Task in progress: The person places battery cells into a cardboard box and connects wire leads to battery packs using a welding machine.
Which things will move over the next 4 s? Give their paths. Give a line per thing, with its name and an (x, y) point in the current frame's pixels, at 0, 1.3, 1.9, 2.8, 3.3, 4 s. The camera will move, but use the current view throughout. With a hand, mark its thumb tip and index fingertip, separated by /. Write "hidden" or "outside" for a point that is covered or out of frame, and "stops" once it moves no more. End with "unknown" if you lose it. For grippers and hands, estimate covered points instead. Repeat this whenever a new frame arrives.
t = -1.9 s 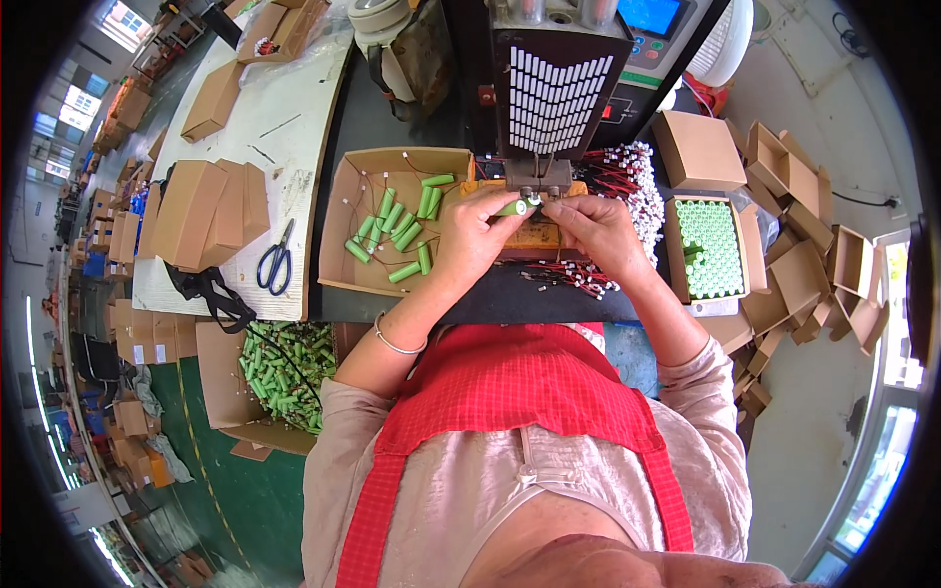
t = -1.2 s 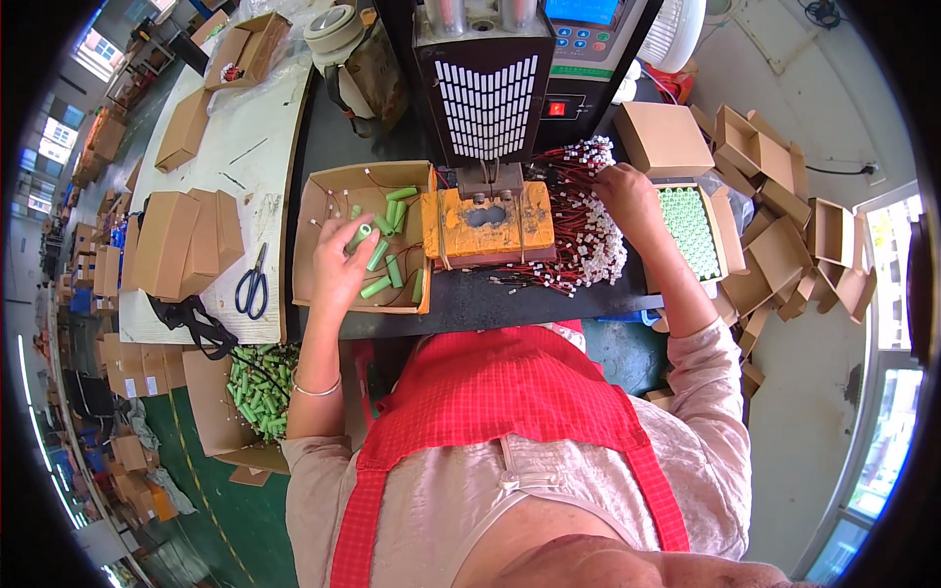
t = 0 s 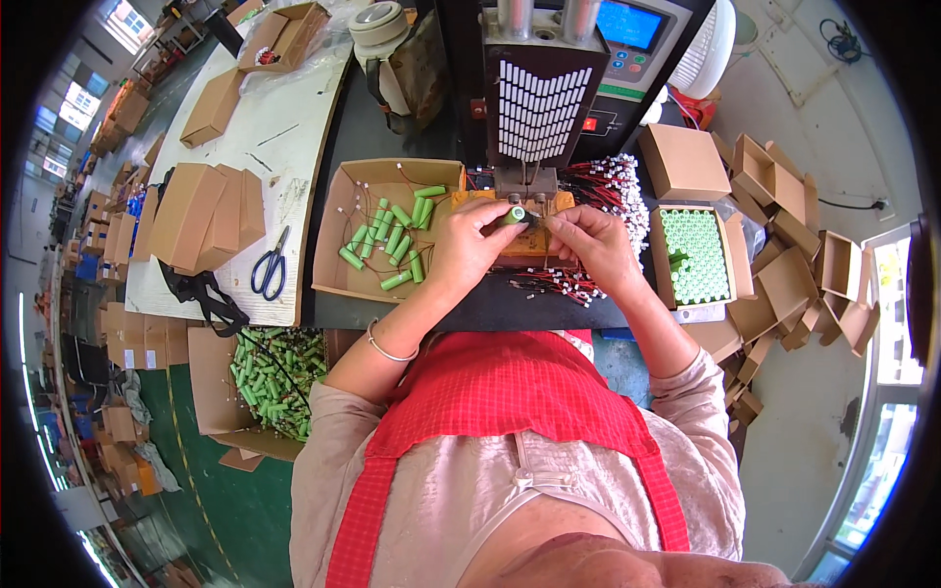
green battery cell: (513, 216) (516, 212) (435, 201) hidden hidden hidden
bunch of green battery cells: hidden hidden hidden hidden (683, 244) (643, 331)
left hand: (519, 227)/(513, 206) (513, 223)/(509, 204) (442, 209)/(426, 179) (530, 274)/(538, 263) (668, 263)/(687, 214) (654, 360)/(652, 355)
right hand: (553, 221)/(549, 229) (536, 223)/(533, 223) (623, 227)/(626, 206) (666, 262)/(660, 242) (686, 254)/(688, 233) (801, 82)/(793, 77)

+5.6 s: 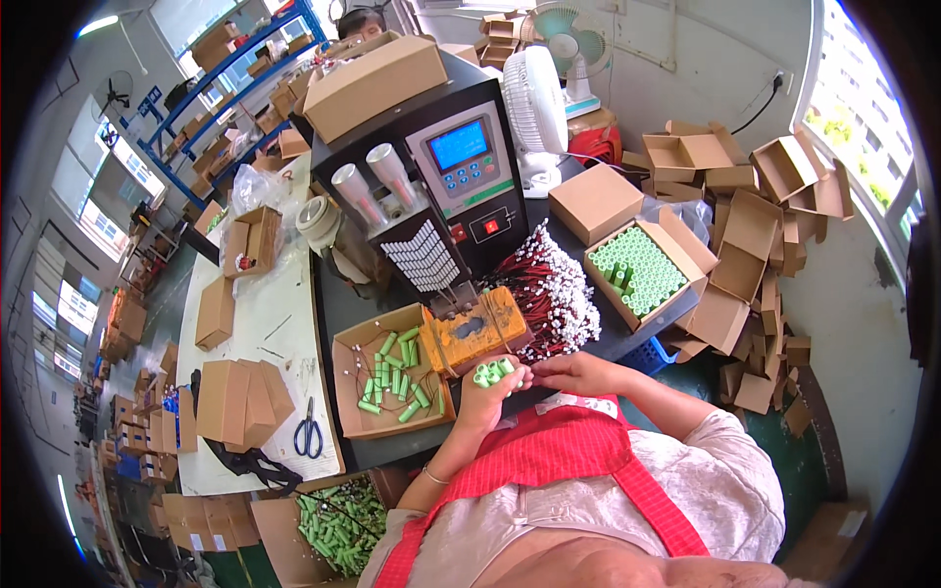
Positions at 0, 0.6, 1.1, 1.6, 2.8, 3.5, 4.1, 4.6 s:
bunch of green battery cells: (493, 372) (461, 361) (460, 334) (463, 335) (422, 338) (409, 341) (413, 343) (419, 349)
red and black wire lead: (541, 375) (507, 337) (488, 316) (491, 316) (468, 321) (465, 316) hidden hidden
left hand: (517, 371)/(516, 361) (487, 358)/(478, 344) (476, 328)/(463, 322) (476, 332)/(461, 321) (442, 334)/(433, 324) (429, 340)/(420, 326) (430, 333)/(419, 328) (441, 341)/(430, 338)
right hand: (546, 378)/(535, 373) (514, 334)/(517, 342) (494, 311)/(497, 321) (501, 311)/(502, 319) (478, 327)/(476, 324) (471, 337)/(473, 334) (481, 356)/(483, 349) (488, 359)/(492, 357)

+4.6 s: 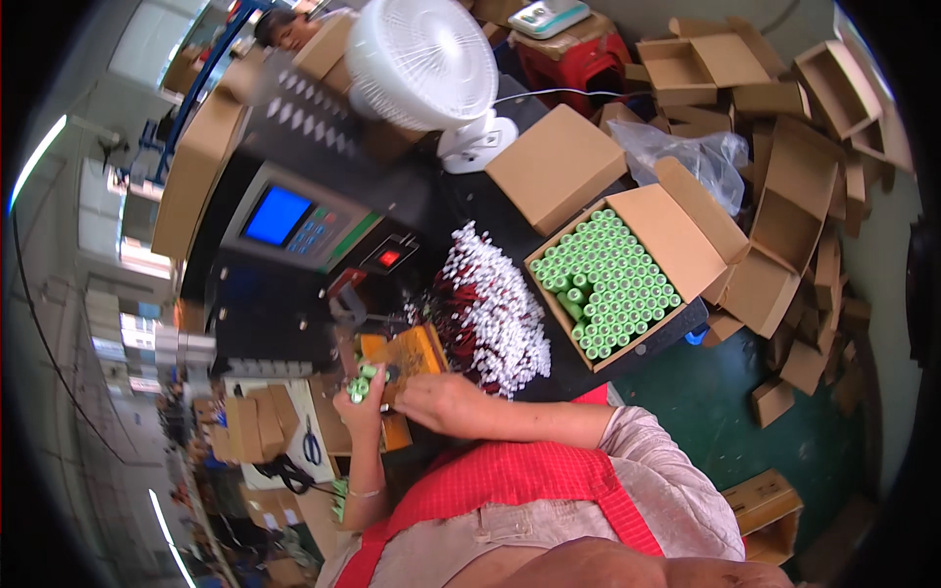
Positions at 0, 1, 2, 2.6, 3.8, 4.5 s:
bunch of green battery cells: (360, 382) (396, 362) (361, 392) (395, 366) (370, 391) (391, 372)
red and black wire lead: hidden (410, 345) (418, 389) (410, 361) hidden hidden
red and black wire lead: hidden hidden hidden hidden (504, 353) (412, 358)
left hand: (381, 371)/(374, 365) (405, 359)/(394, 353) (375, 399)/(383, 379) (403, 365)/(393, 354) (385, 395)/(384, 370) (403, 372)/(391, 356)
right hand: (402, 410)/(409, 406) (411, 347)/(421, 347) (425, 376)/(423, 372) (417, 358)/(415, 355) (501, 345)/(512, 341) (412, 362)/(426, 362)

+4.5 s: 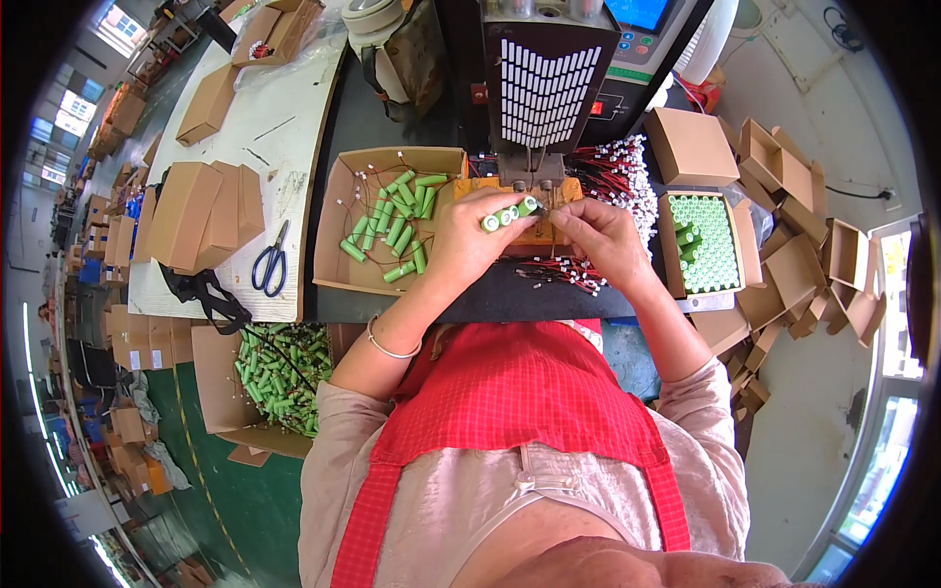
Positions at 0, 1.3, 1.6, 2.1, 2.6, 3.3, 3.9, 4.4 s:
bunch of green battery cells: (509, 215) (479, 207) (485, 206) (504, 211) (509, 210) (429, 221) (509, 224) (506, 215)
red and black wire lead: (550, 212) (530, 246) (523, 239) (536, 202) (540, 199) hidden hidden hidden
red and black wire lead: hidden hidden hidden hidden hidden (634, 198) (584, 270) (552, 213)
left hand: (530, 221)/(521, 197) (505, 210)/(506, 202) (513, 213)/(512, 203) (518, 211)/(515, 193) (521, 211)/(518, 193) (453, 227)/(451, 210) (545, 228)/(541, 205) (529, 221)/(519, 205)
right hand: (558, 216)/(556, 224) (546, 254)/(549, 245) (538, 251)/(538, 241) (543, 209)/(547, 208) (546, 206)/(547, 206) (647, 203)/(650, 197) (603, 286)/(601, 284) (561, 217)/(558, 226)

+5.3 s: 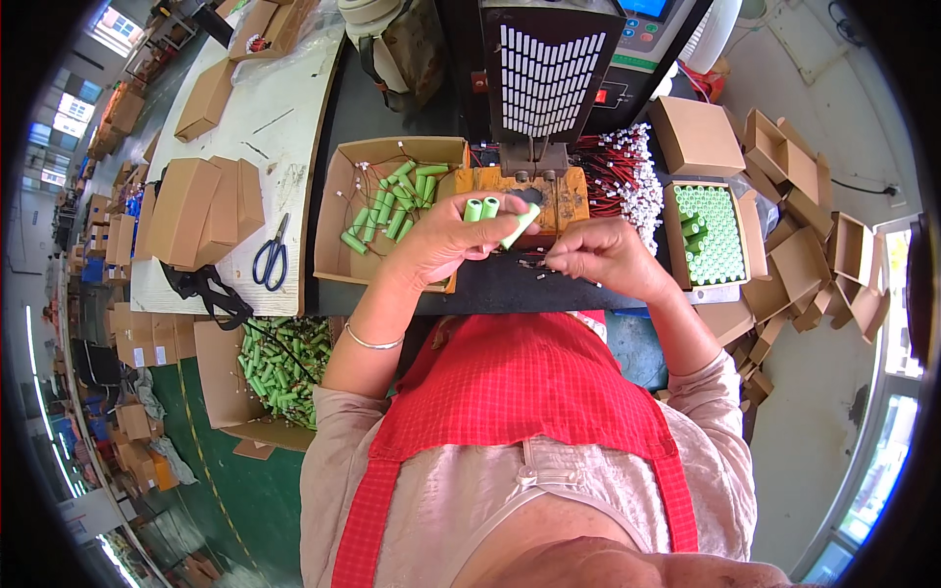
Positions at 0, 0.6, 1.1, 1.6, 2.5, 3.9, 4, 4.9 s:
bunch of green battery cells: (491, 215) (510, 200) (443, 190) (382, 236) (504, 218) (513, 199) (514, 199) (505, 199)
red and black wire lead: (532, 260) (541, 194) hidden hidden hidden hidden hidden hidden
red and black wire lead: hidden hidden hidden hidden (574, 250) (546, 190) stops
left hand: (513, 226)/(524, 201) (526, 202)/(522, 182) (465, 189)/(458, 168) (401, 237)/(397, 228) (538, 225)/(535, 201) (530, 200)/(526, 184) (529, 199)/(524, 183) (518, 207)/(514, 192)
right hand: (555, 265)/(550, 260) (545, 202)/(546, 204) (596, 185)/(596, 175) (633, 156)/(639, 161) (590, 272)/(583, 257) (553, 198)/(550, 199) (554, 199)/(550, 199) (551, 208)/(551, 206)

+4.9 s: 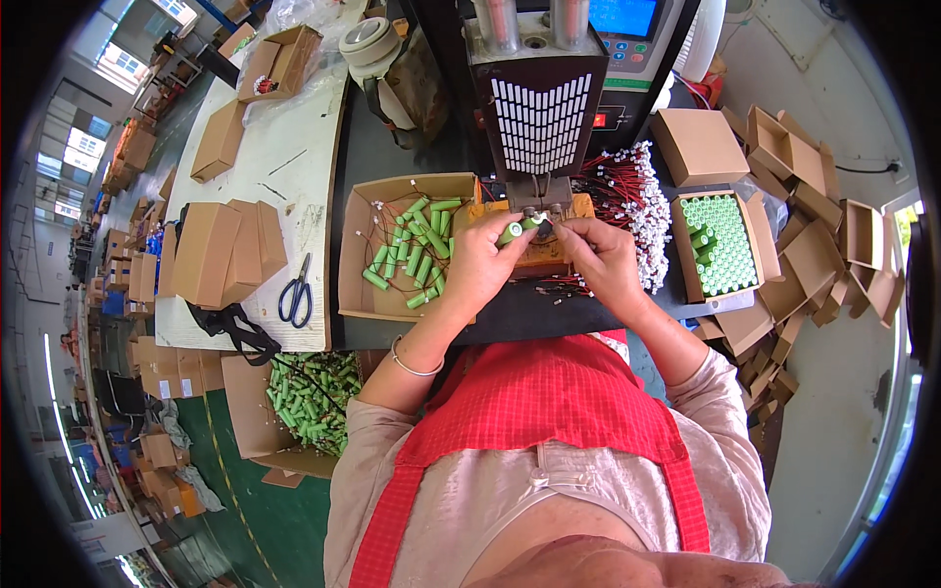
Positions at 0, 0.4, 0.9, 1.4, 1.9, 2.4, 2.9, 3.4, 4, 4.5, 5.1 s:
bunch of green battery cells: (518, 229) (520, 227) (441, 220) (480, 230) (531, 221) (533, 224) (527, 224) (532, 220) hidden hidden hidden
red and black wire lead: (551, 222) (548, 221) (482, 227) hidden hidden hidden hidden hidden hidden hidden hidden
red and black wire lead: hidden hidden hidden (626, 225) (568, 235) (563, 246) (550, 242) (552, 220) hidden hidden hidden
left hand: (530, 236)/(525, 222) (531, 229)/(525, 218) (460, 219)/(452, 198) (493, 241)/(486, 213) (534, 233)/(529, 215) (536, 238)/(533, 220) (533, 238)/(533, 221) (532, 230)/(531, 210) (457, 239)/(454, 212) (684, 537)/(721, 501) (589, 345)/(610, 331)
right hand: (561, 235)/(562, 233) (556, 230)/(556, 235) (620, 184)/(630, 187) (639, 232)/(641, 233) (587, 247)/(587, 253) (581, 262)/(582, 263) (564, 250)/(568, 239) (561, 230)/(562, 232) (616, 251)/(615, 229) (697, 233)/(696, 211) (687, 239)/(687, 218)

